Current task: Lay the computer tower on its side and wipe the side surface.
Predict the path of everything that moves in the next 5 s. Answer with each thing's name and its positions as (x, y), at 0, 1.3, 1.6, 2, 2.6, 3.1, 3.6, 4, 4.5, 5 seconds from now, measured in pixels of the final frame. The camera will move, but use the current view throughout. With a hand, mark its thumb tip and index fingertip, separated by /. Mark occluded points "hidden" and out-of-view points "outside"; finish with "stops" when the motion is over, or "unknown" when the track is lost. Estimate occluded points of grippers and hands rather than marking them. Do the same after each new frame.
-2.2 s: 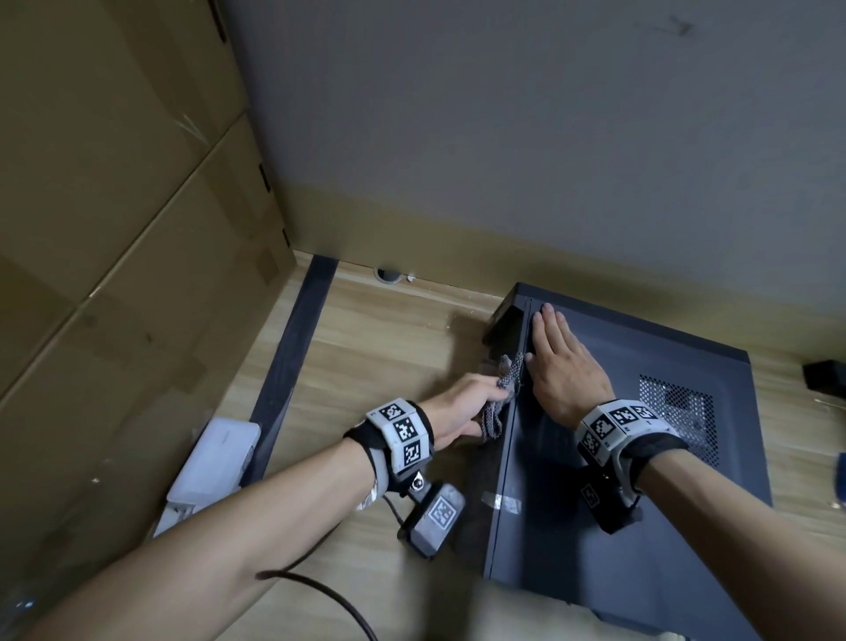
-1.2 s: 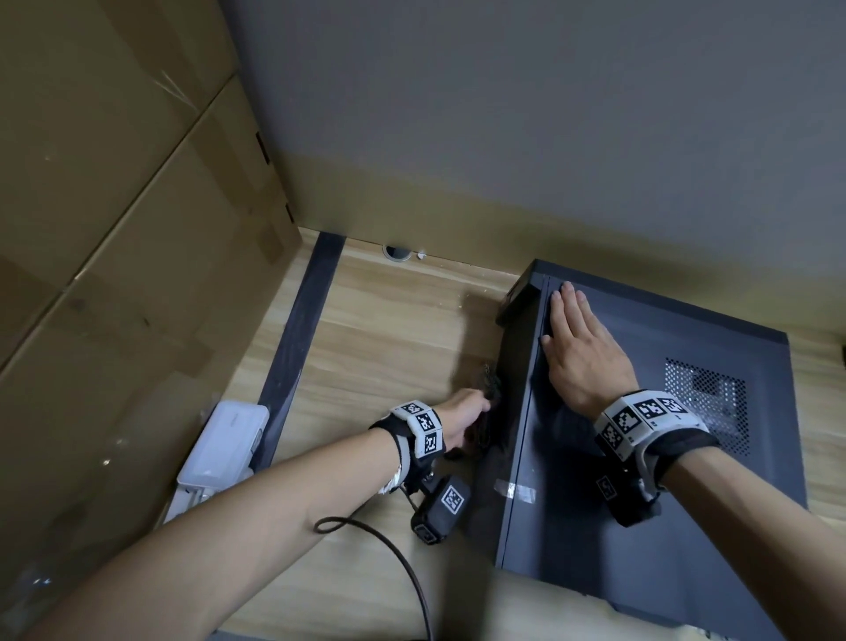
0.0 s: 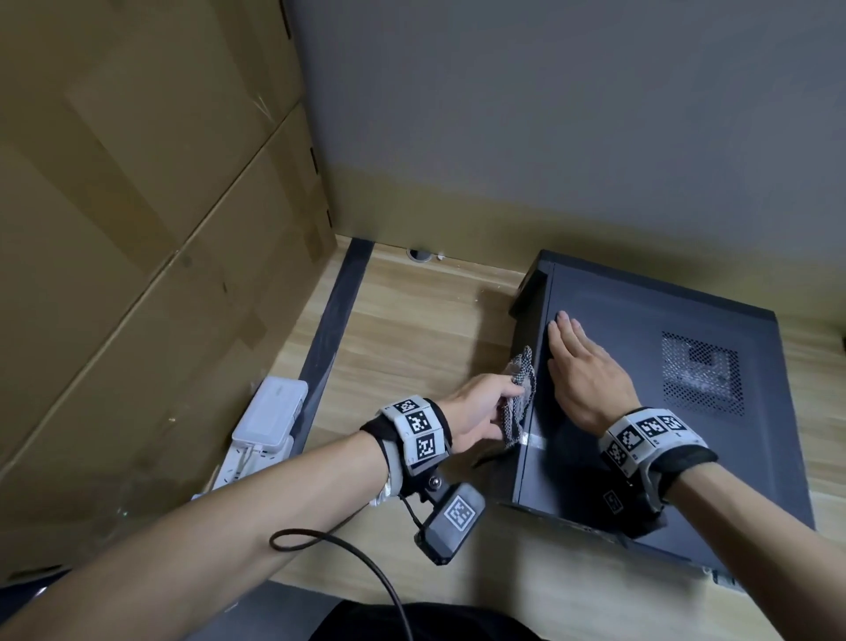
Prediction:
gray cleaning cloth: (517, 394) (482, 462) (482, 480) (505, 480) (517, 408) (491, 479) (514, 485) (528, 385) (540, 285) (513, 312)
left hand: (525, 395)/(533, 390) (481, 461)/(489, 467) (481, 476)/(496, 477) (506, 463)/(528, 458) (521, 407)/(539, 406) (493, 475)/(512, 487) (517, 475)/(531, 463) (539, 387)/(536, 383) (554, 280)/(551, 286) (518, 306)/(530, 320)
right hand: (560, 366)/(557, 325) (561, 372)/(555, 328) (558, 440)/(543, 384) (562, 431)/(542, 379) (563, 429)/(541, 377) (560, 431)/(540, 378) (568, 428)/(541, 375) (599, 363)/(572, 318) (602, 310)/(583, 270) (598, 310)/(583, 270)

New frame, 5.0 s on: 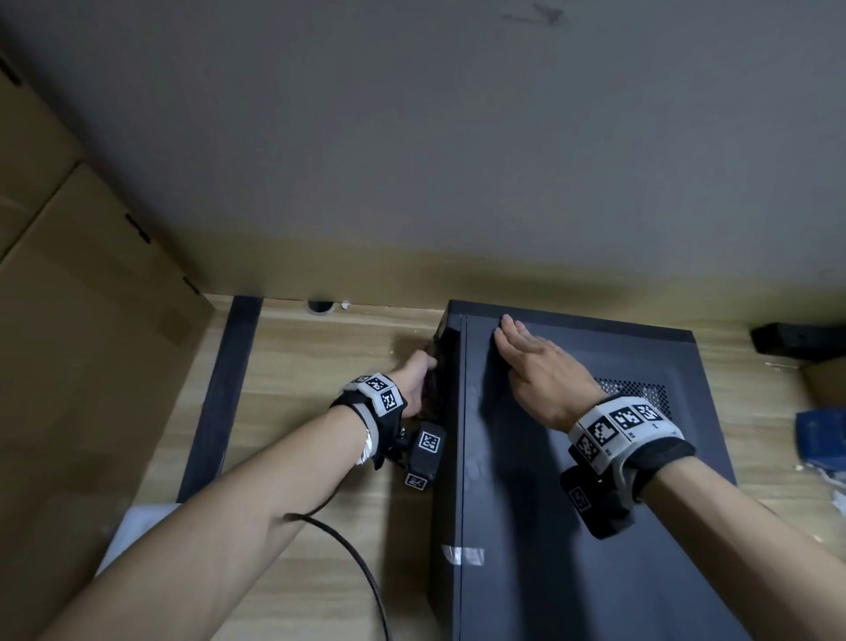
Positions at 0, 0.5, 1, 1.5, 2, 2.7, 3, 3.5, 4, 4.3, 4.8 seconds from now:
gray cleaning cloth: (432, 370) (429, 429) (536, 421) (485, 403) (489, 397) (718, 613) (840, 627) (800, 608) (715, 585) (695, 587) (767, 626)
left hand: (437, 364)/(452, 374) (430, 421)/(441, 419) (509, 396)/(529, 401) (445, 417)/(450, 393) (473, 388)/(477, 366) (693, 550)/(684, 500) (765, 530)/(766, 486) (784, 532)/(733, 434) (751, 495)/(737, 431) (798, 555)/(743, 448) (776, 617)/(743, 464)
right hand: (521, 370)/(499, 321) (528, 368)/(508, 324) (584, 426)/(559, 405) (474, 449)/(481, 390) (500, 436)/(478, 397) outside/(737, 626) (845, 627)/(836, 617) (809, 595)/(801, 569) (723, 580)/(711, 550) (699, 592)/(685, 585) (766, 616)/(767, 605)

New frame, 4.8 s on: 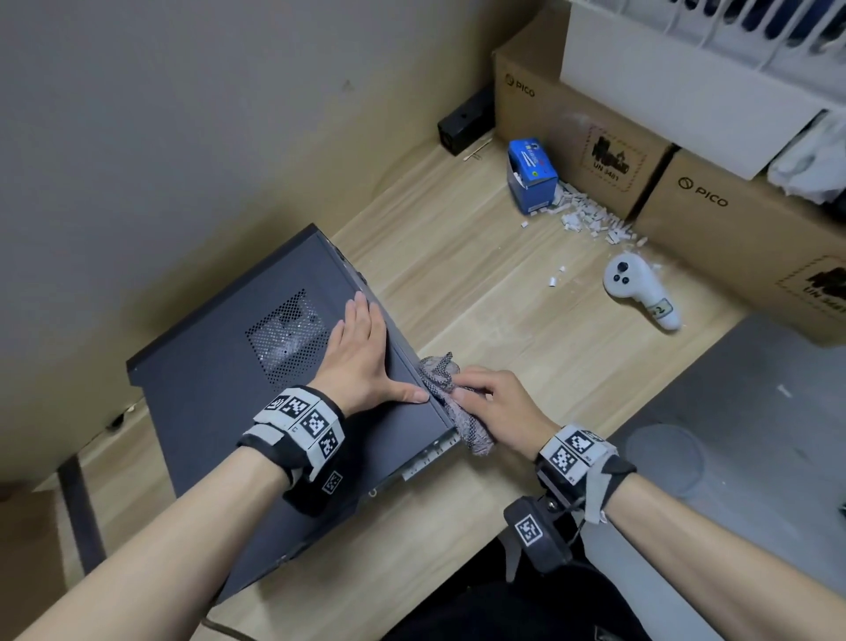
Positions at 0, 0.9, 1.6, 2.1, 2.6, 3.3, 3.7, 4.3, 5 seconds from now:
gray cleaning cloth: (453, 400) (452, 399) (457, 400) (441, 396) (459, 398) (443, 375) (461, 402) (412, 346) (429, 359)
left hand: (431, 397)/(371, 300) (431, 396)/(372, 301) (431, 395)/(370, 301) (429, 396)/(371, 301) (431, 398)/(371, 301) (431, 398)/(370, 301) (431, 396)/(369, 299) (399, 364)/(341, 274) (398, 367)/(344, 274)
right hand: (453, 393)/(442, 387) (449, 392)/(432, 390) (450, 386)/(442, 387) (438, 383)/(420, 380) (456, 412)/(458, 425) (438, 363)/(424, 374) (462, 395)/(448, 412) (416, 350)/(395, 358) (429, 346)/(412, 364)

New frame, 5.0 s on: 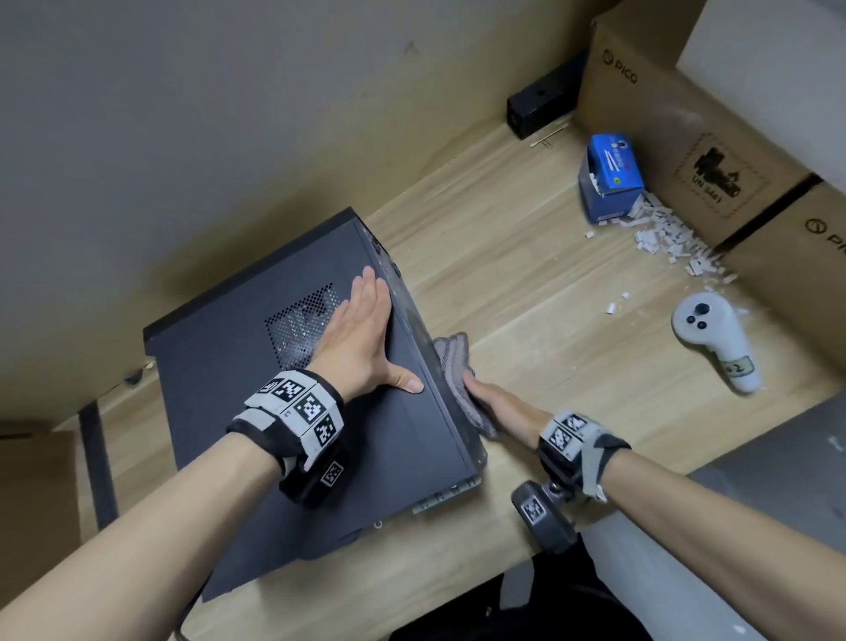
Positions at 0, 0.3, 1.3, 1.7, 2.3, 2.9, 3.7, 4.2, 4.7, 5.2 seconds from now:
gray cleaning cloth: (459, 379) (451, 375) (426, 330) (439, 340) (445, 346) (456, 369) (401, 287) (356, 224) (387, 247) (401, 278)
left hand: (425, 391)/(378, 274) (423, 392)/(378, 276) (426, 391)/(377, 274) (426, 391)/(377, 273) (426, 390)/(378, 272) (426, 389)/(376, 274) (382, 286)/(332, 204) (377, 283)/(336, 206) (376, 284)/(332, 199) (376, 286)/(335, 199)
right hand: (461, 368)/(438, 380) (458, 364)/(428, 384) (429, 317)/(404, 341) (437, 328)/(421, 351) (431, 312)/(418, 343) (450, 344)/(437, 365) (407, 313)/(392, 291) (367, 243)/(365, 227) (374, 240)/(372, 247) (410, 295)/(401, 312)

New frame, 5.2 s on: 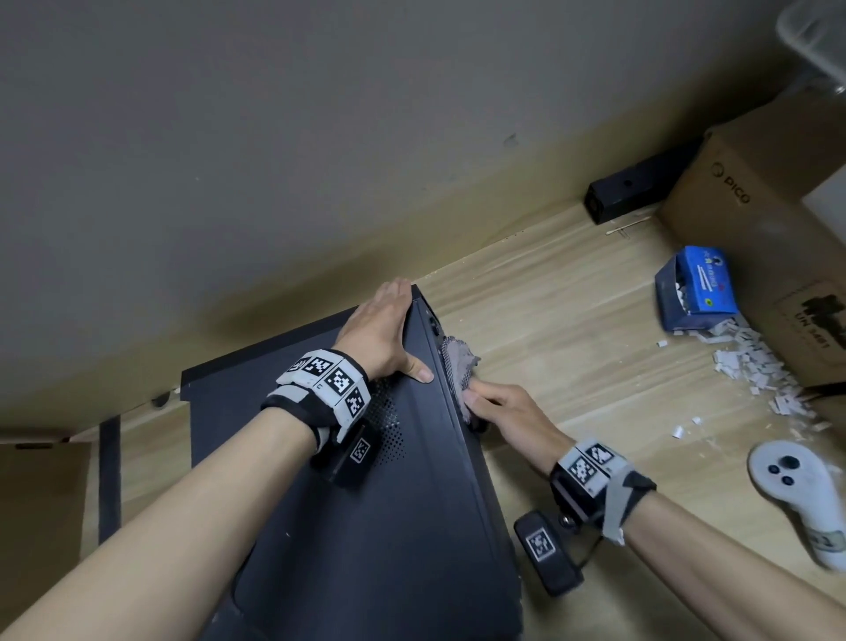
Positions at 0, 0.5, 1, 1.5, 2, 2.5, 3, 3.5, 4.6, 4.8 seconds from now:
gray cleaning cloth: (460, 374) (446, 331) (457, 355) (493, 370) (450, 326) (493, 411) (451, 323) (473, 341) (457, 346) (467, 366)
right hand: (468, 396)/(455, 411) (453, 293)/(438, 310) (459, 348)/(451, 387) (504, 338)/(484, 338) (451, 342)/(438, 340) (515, 402)/(500, 413) (461, 348)/(442, 344) (481, 354)/(476, 353) (467, 346)/(458, 352) (473, 362)/(467, 370)

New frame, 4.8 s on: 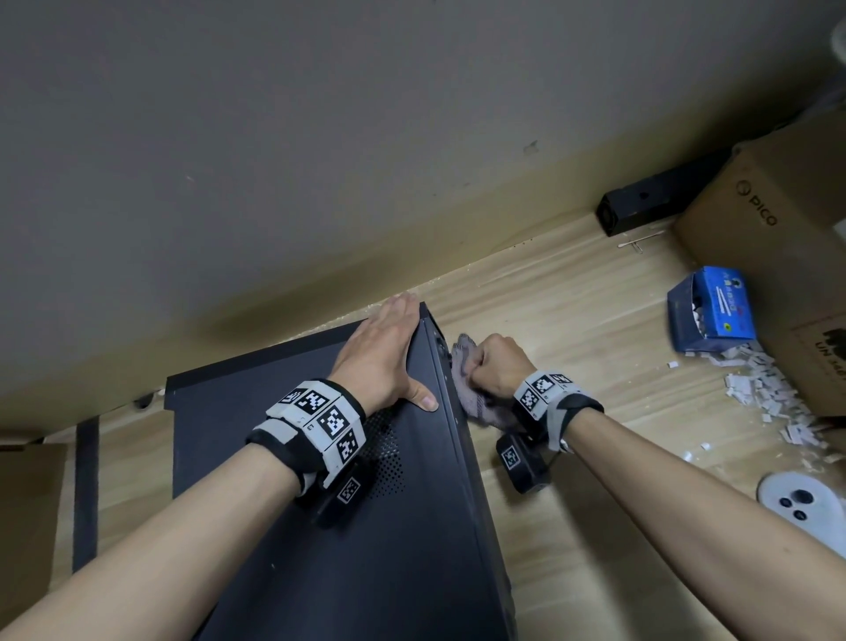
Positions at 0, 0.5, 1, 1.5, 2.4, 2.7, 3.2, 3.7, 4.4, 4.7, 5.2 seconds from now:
gray cleaning cloth: (471, 381) (474, 387) (455, 355) (452, 355) (467, 349) (467, 363) (434, 332) (457, 362) (450, 336) (390, 334) (376, 336)
left hand: (438, 408)/(411, 290) (439, 408)/(411, 290) (440, 408)/(413, 292) (440, 409)/(410, 292) (441, 407)/(411, 291) (439, 407)/(412, 290) (444, 406)/(413, 288) (440, 405)/(410, 289) (439, 405)/(409, 289) (341, 348)/(317, 298) (126, 470)/(142, 483)
right hand: (478, 377)/(471, 385) (461, 365)/(484, 375) (445, 351)/(478, 363) (443, 354)/(468, 366) (460, 330)/(460, 306) (472, 381)/(459, 383) (438, 336)/(429, 310) (462, 369)/(468, 385) (453, 330)/(444, 345) (442, 349)/(399, 331) (346, 377)/(350, 334)

